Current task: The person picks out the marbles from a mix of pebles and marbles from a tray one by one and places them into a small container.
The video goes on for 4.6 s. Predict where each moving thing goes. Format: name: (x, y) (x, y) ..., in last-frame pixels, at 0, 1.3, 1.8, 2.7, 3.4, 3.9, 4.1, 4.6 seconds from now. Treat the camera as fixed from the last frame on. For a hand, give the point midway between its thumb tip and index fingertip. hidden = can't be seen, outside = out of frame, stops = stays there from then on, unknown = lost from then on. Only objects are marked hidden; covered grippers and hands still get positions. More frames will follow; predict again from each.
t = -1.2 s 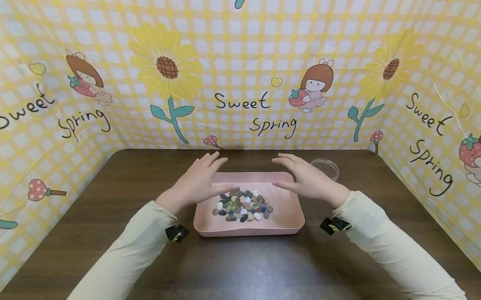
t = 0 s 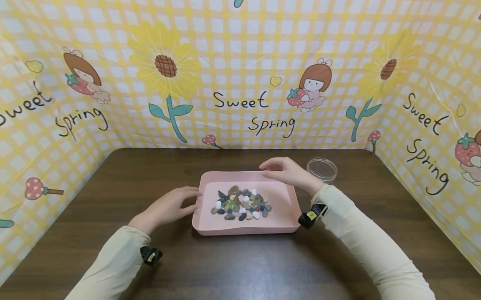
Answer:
clear glass marble: hidden hidden hidden (259, 198) (256, 192) (256, 185) (257, 182) (260, 178)
right hand: (253, 171) (249, 186) (251, 192) (252, 198) (249, 193) (249, 184) (249, 182) (253, 178)

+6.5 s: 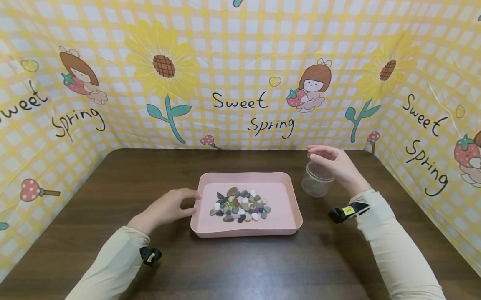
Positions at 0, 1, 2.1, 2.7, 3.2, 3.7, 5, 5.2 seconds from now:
clear glass marble: (309, 156) (330, 155) (326, 165) (326, 165) hidden hidden hidden hidden
right hand: (300, 155) (320, 152) (316, 163) (316, 162) (316, 150) (293, 151) (249, 175) (247, 179)

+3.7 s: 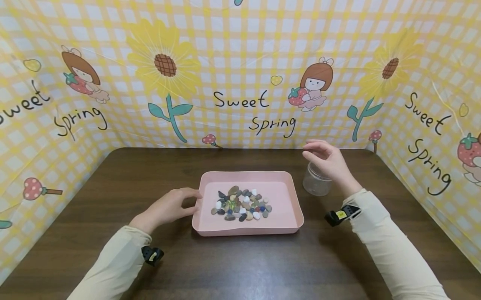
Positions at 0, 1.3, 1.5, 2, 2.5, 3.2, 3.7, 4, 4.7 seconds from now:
greenish glass marble: hidden hidden hidden (254, 205) (254, 205) (255, 203) (254, 198) (254, 194) (259, 183)
right hand: (295, 150) (250, 174) (248, 179) (246, 190) (248, 199) (250, 201) (248, 198) (247, 191) (252, 183)

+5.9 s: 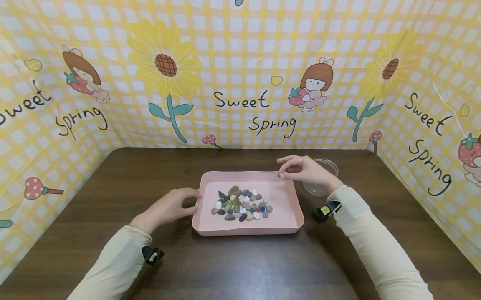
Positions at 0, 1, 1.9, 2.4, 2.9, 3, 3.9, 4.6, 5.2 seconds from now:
greenish glass marble: (280, 175) (316, 160) (328, 162) hidden hidden hidden hidden hidden hidden
right hand: (272, 175) (309, 160) (321, 162) (317, 157) (296, 155) (292, 156) (260, 173) (251, 186) (253, 204)

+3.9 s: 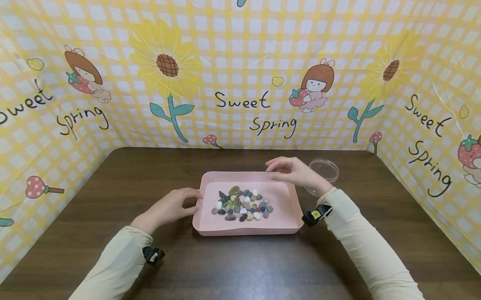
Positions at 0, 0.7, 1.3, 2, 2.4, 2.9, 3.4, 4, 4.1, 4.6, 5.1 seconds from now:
dark blue marble: (263, 209) (263, 209) (263, 209) (262, 209) (262, 204) (259, 191) (262, 183) (275, 176) (279, 175) (295, 170) (308, 164)
right hand: (260, 173) (252, 186) (254, 204) (255, 208) (253, 202) (252, 190) (255, 183) (267, 177) (271, 175) (287, 169) (300, 164)

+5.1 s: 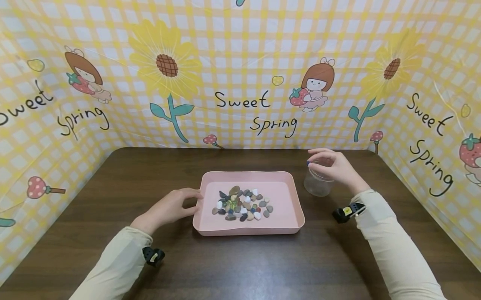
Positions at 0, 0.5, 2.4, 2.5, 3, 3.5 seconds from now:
dark blue marble: (308, 163) (318, 158) (317, 193) stops
right hand: (300, 163) (311, 158) (305, 152) (301, 152) (283, 158) (267, 166)

